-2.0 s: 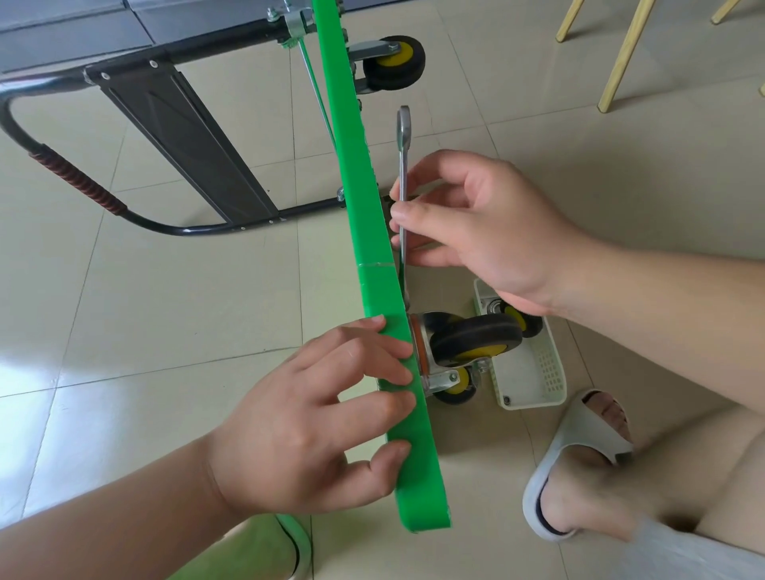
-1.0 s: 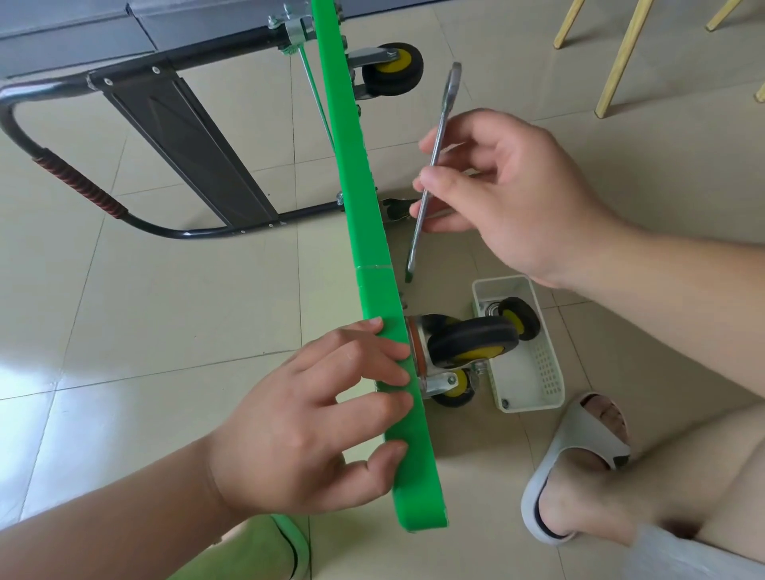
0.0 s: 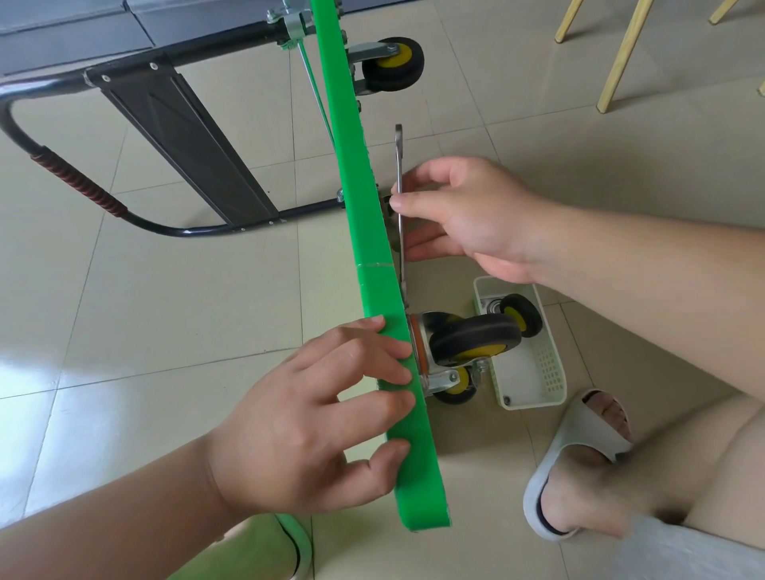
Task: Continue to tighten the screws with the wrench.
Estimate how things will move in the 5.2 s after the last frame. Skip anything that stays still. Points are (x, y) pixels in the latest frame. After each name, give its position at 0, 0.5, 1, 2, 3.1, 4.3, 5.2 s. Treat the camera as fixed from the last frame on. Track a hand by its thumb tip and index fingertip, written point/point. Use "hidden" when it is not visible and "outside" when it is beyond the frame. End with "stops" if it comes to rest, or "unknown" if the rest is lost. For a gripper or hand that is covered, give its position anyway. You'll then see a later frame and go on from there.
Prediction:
silver open-ended wrench: (400, 215) (432, 307) (428, 184) (407, 223) (426, 185) (400, 205) (431, 220)
right hand: (395, 202)/(393, 203) (431, 325)/(423, 305) (429, 195)/(423, 180) (399, 208)/(397, 210) (426, 206)/(416, 183) (396, 205)/(391, 201) (430, 248)/(425, 228)

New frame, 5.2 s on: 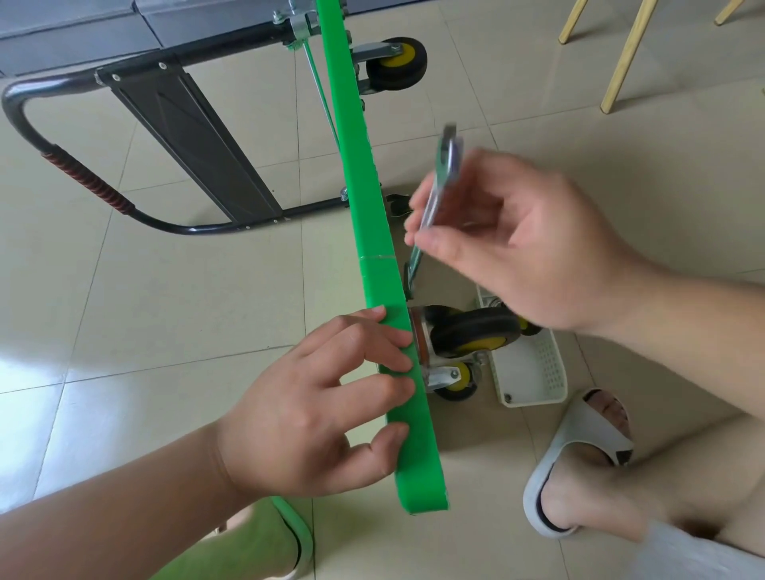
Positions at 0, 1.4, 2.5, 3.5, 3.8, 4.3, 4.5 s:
silver open-ended wrench: (430, 213) (407, 227) (432, 267) (415, 212) (413, 202) (420, 237) (415, 250)
right hand: (429, 240)/(425, 221) (402, 213)/(399, 212) (431, 279)/(427, 263) (412, 194)/(409, 198) (411, 185)/(405, 186) (414, 266)/(411, 258) (411, 271)/(407, 260)

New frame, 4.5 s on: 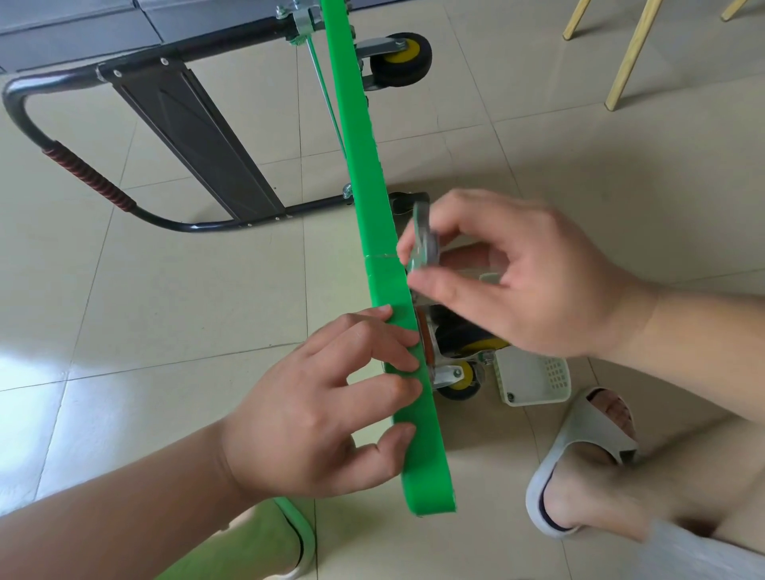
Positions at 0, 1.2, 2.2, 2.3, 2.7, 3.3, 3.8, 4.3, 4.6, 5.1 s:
silver open-ended wrench: (422, 249) (406, 204) hidden hidden (429, 204) hidden (437, 343) hidden (444, 205) (422, 223)
right hand: (419, 270)/(414, 259) (410, 189)/(407, 191) (430, 225)/(422, 208) (434, 175)/(427, 161) (435, 179)/(429, 187) (412, 194)/(409, 191) (440, 337)/(431, 312) (434, 169)/(429, 162) (439, 175)/(433, 184) (410, 198)/(408, 206)

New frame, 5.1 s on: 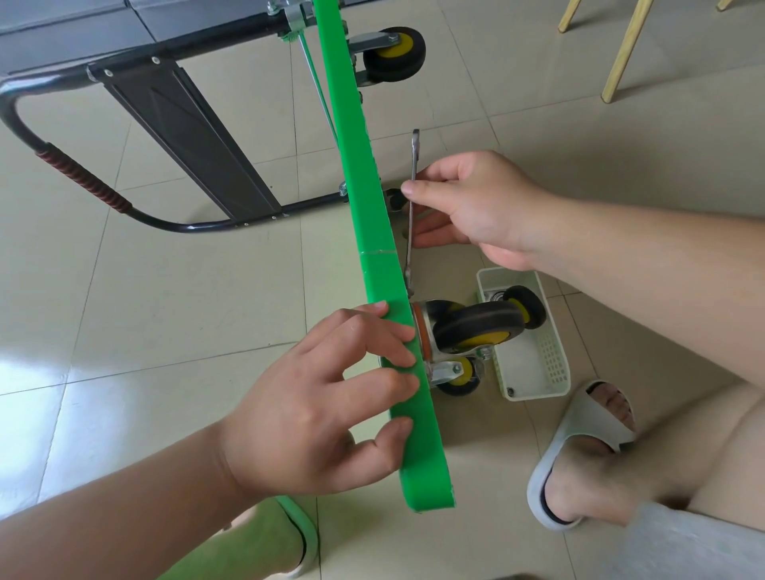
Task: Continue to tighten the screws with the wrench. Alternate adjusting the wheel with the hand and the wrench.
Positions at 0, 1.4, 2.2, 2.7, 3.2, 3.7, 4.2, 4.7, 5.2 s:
silver open-ended wrench: (411, 212) (451, 190) (496, 350) (504, 377) (504, 397) (516, 388) stops
small metal nut: (409, 289) (409, 289) (409, 289) (409, 289) (409, 289) (409, 289) (409, 289) (413, 278) (416, 269)
right hand: (406, 192)/(404, 201) (447, 190)/(449, 178) (508, 327)/(507, 328) (514, 384)/(508, 374) (513, 394)/(515, 389) (487, 287)/(487, 289) (418, 259)/(428, 285) (401, 277)/(427, 304) (417, 283)/(408, 266)

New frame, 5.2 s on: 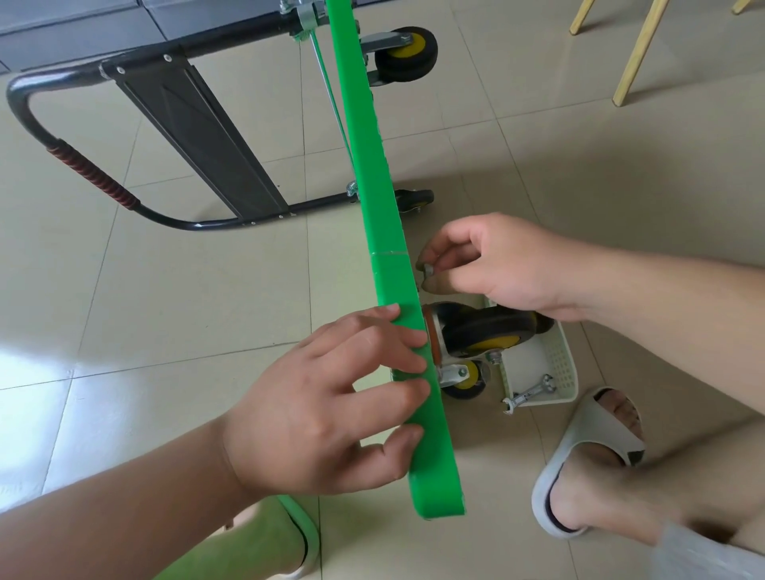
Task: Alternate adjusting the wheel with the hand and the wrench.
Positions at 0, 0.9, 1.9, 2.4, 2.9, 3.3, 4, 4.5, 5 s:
silver open-ended wrench: (530, 393) (530, 393) (530, 393) (515, 391) (557, 336) (629, 414) outside (543, 569) (561, 575)
small metal nut: (427, 271) hidden hidden hidden (531, 406) stops
right hand: (427, 286)/(418, 268) (521, 342)/(522, 348) unknown

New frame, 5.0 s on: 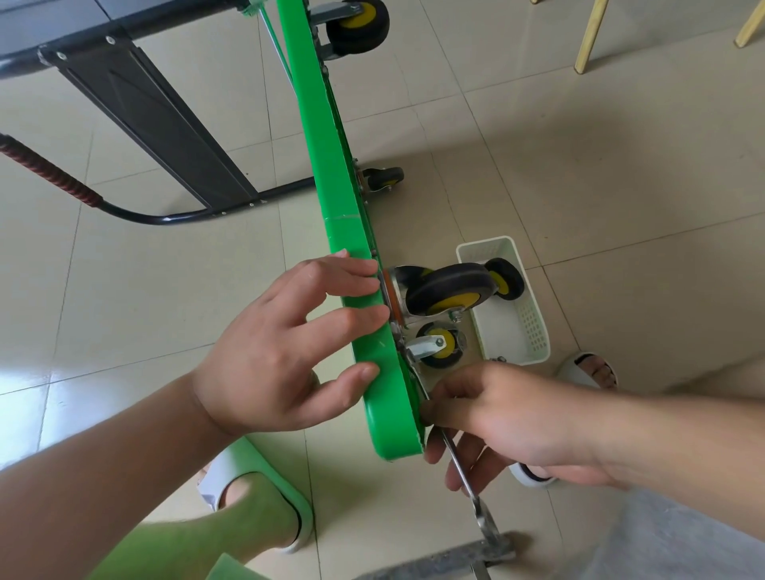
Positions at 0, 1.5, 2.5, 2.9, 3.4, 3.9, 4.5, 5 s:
silver open-ended wrench: (448, 442) (440, 444) (421, 369) (453, 457) (434, 425) (427, 377) (454, 446) (435, 415)
right hand: (421, 407)/(419, 431) (406, 370)/(413, 404) (420, 370)/(413, 368) (413, 408)/(422, 438) (399, 367)/(400, 408) (411, 371)/(414, 378) (436, 419)/(445, 445) (406, 372)/(398, 402)

